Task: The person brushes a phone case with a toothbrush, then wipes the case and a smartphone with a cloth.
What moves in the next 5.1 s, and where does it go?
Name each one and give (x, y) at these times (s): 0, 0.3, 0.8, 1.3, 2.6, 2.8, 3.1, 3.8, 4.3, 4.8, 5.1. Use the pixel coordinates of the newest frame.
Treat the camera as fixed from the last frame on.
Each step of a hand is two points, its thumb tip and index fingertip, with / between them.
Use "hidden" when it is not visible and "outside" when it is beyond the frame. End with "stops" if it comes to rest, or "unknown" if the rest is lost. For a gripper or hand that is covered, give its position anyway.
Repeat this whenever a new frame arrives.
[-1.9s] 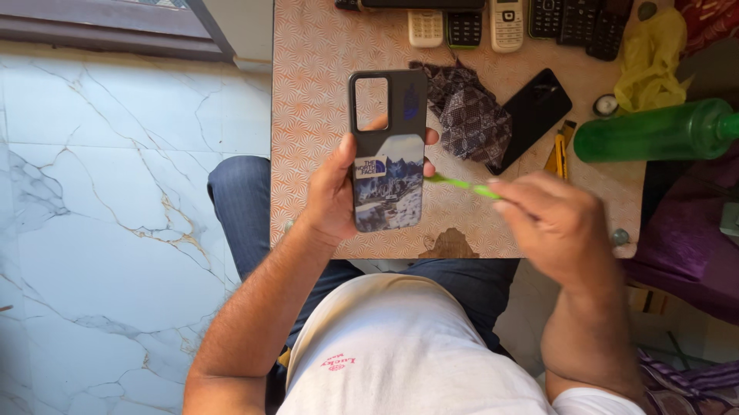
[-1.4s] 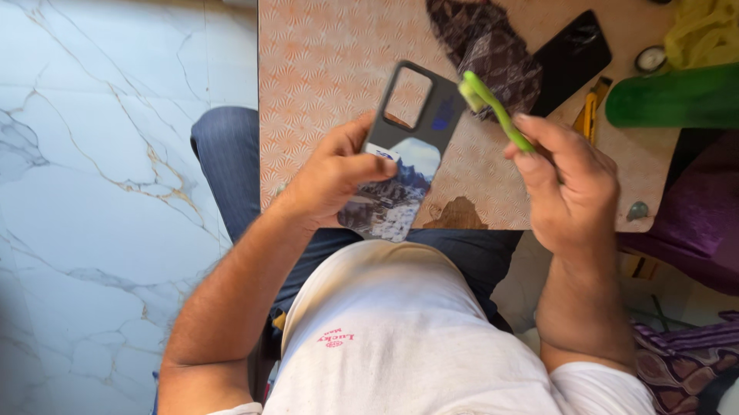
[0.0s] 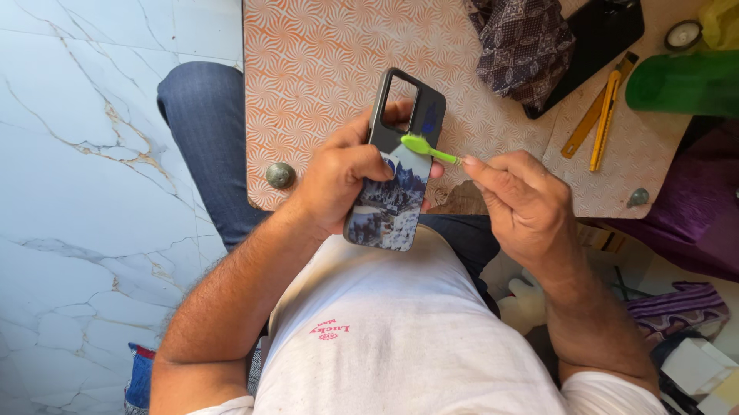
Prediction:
grey phone case with mountain print: (395, 160) (401, 163) (408, 165) (402, 167) (406, 177) (400, 170) (403, 172) (405, 180) (406, 184) stops
green toothbrush: (464, 163) (468, 164) (439, 155) (477, 183) (456, 175) (462, 173) (447, 167) (478, 148) (481, 134) (459, 120) (474, 100)
left hand: (379, 171)/(419, 110) (386, 176)/(426, 114) (395, 178)/(428, 112) (386, 188)/(426, 119) (397, 195)/(434, 127) (389, 183)/(430, 119) (392, 188)/(425, 113) (402, 205)/(434, 112) (399, 210)/(437, 124) (401, 206)/(439, 153) (397, 206)/(434, 133)
right hand: (470, 175)/(461, 159) (473, 177)/(463, 159) (463, 175)/(451, 159) (488, 193)/(483, 178) (467, 184)/(462, 167) (467, 186)/(465, 169) (456, 181)/(453, 163) (508, 158)/(483, 147) (518, 119)/(490, 121) (493, 93)/(469, 108) (502, 92)/(474, 104)

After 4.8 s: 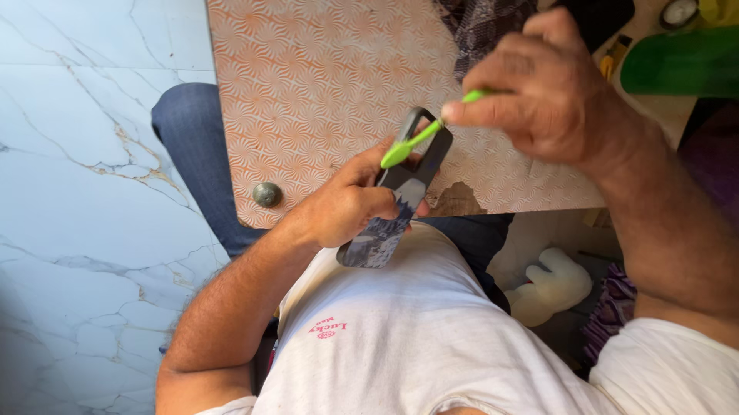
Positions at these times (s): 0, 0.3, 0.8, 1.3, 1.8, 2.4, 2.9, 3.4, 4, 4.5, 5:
grey phone case with mountain print: (398, 190) (399, 189) (401, 185) (400, 185) (397, 182) (398, 184) (398, 182) (395, 177) stops
green toothbrush: (442, 121) (456, 99) (453, 118) (475, 92) (453, 104) (463, 87) (443, 137) (435, 128) (453, 128) (452, 130) (455, 145)
left hand: (394, 210)/(431, 152) (390, 211)/(425, 133) (388, 212)/(426, 129) (393, 209)/(429, 140) (387, 208)/(416, 116) (388, 207)/(414, 124) (387, 208)/(419, 114) (383, 205)/(419, 107) (370, 199)/(416, 107) (370, 201)/(417, 106) (369, 196)/(431, 118)
right hand: (474, 90)/(451, 108) (485, 88)/(456, 103) (496, 99)/(467, 111) (499, 80)/(481, 84) (483, 94)/(457, 110) (490, 87)/(465, 93) (476, 107)/(448, 121) (474, 102)/(445, 115) (484, 118)/(460, 130) (486, 112)/(460, 123) (492, 119)/(465, 132)

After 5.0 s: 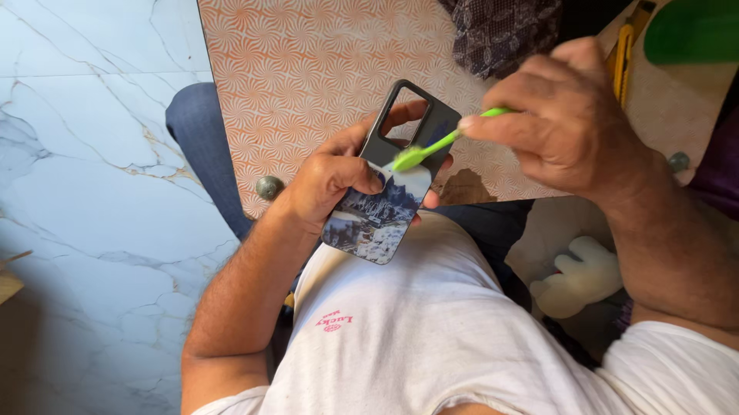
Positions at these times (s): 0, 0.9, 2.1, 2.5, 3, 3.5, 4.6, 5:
grey phone case with mountain print: (390, 173) (402, 184) (403, 185) (406, 188) (406, 187) (419, 168) (406, 159) (401, 160)
green toothbrush: (460, 133) (479, 132) (517, 96) (555, 98) (496, 125) (546, 109) (462, 99) (455, 111)
left hand: (365, 191)/(432, 105) (366, 206)/(434, 117) (372, 208)/(429, 121) (364, 212)/(433, 119) (369, 212)/(434, 120) (385, 209)/(439, 143) (386, 201)/(416, 120) (385, 201)/(409, 109)
right hand: (499, 102)/(469, 118) (530, 95)/(499, 116) (537, 109)/(515, 111) (598, 91)/(572, 97) (543, 95)/(514, 109) (569, 94)/(554, 107) (486, 104)/(480, 107) (480, 106)/(469, 116)

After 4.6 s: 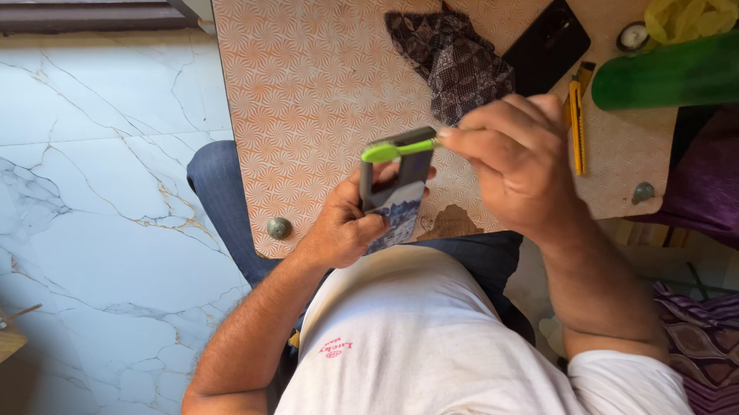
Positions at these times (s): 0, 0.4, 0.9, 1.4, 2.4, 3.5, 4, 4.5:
grey phone case with mountain print: (396, 193) (392, 193) (376, 216) (370, 201) (379, 198) stops
green toothbrush: (439, 142) (434, 151) (436, 144) (425, 145) (397, 153) (410, 147) (454, 137) (425, 138)
left hand: (381, 230)/(403, 159) (379, 229)/(397, 151) (362, 199)/(376, 133) (356, 177)/(370, 137) (379, 170)/(382, 138) (377, 174)/(382, 137) stops
right hand: (459, 145)/(453, 147) (454, 147)/(445, 155) (443, 149)/(438, 137) (428, 155)/(425, 139) (424, 148)/(399, 147) (431, 144)/(403, 141) (469, 133)/(454, 132) (434, 131)/(406, 132)

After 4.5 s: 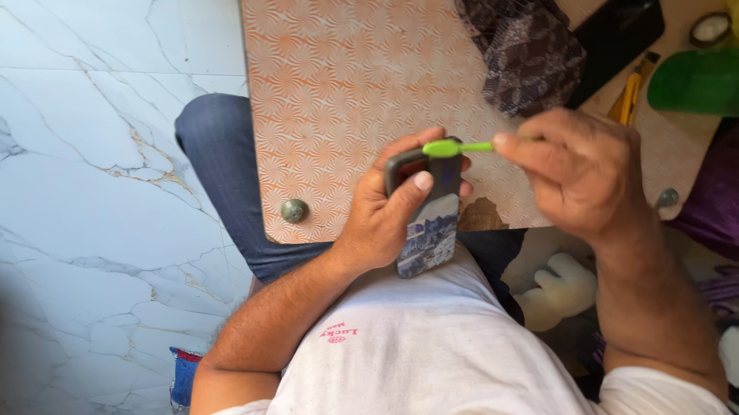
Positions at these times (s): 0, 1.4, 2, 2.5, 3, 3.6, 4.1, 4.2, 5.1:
green toothbrush: (497, 146) (505, 162) (464, 165) (460, 177) (461, 160) (493, 180) (462, 201) (474, 196) (493, 178)
left hand: (428, 179)/(439, 134) (446, 201)/(446, 143) (345, 167)/(454, 123) (346, 175)/(453, 135) (340, 166)/(458, 138) (342, 152)/(449, 133) (341, 155)/(447, 128) (345, 160)/(446, 128) (355, 153)/(454, 132)
right hand: (506, 137)/(479, 138) (523, 158)/(498, 157) (478, 172)/(462, 166) (476, 175)/(463, 163) (493, 160)/(464, 156) (517, 175)/(497, 176) (479, 199)/(465, 196) (477, 195)/(468, 194) (526, 160)/(503, 164)

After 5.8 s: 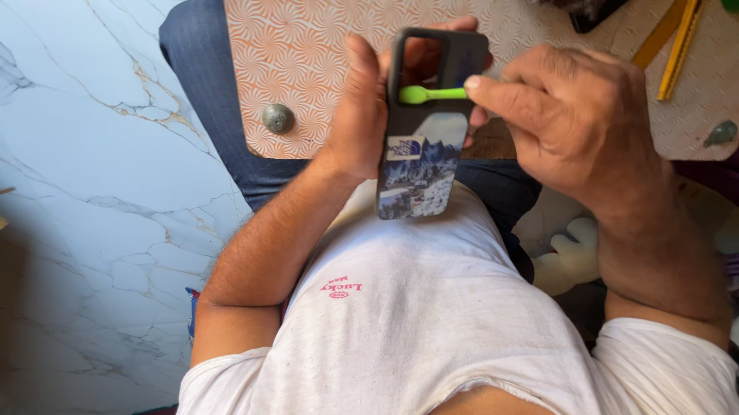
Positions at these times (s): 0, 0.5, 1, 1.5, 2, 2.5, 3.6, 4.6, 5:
grey phone case with mountain print: (427, 124) (423, 117) (422, 137) (400, 123) (418, 149) (417, 147) (402, 103) (385, 60) (394, 51)
green toothbrush: (472, 93) (535, 104) (490, 153) (493, 141) (511, 96) (502, 100) (531, 78) (552, 86) (587, 102)
left hand: (338, 41)/(459, 30) (393, 70)/(443, 10) (429, 129)/(443, 20) (345, 61)/(424, 2) (367, 69)/(463, 37) (364, 56)/(459, 31) (341, 42)/outside outside outside
right hand: (492, 82)/(478, 85) (530, 115)/(531, 103) (487, 159)/(481, 152) (499, 147)/(499, 132) (543, 97)/(522, 94) (559, 71)/(515, 74) (537, 89)/(544, 74) (522, 96)/(516, 86) (584, 88)/(627, 59)

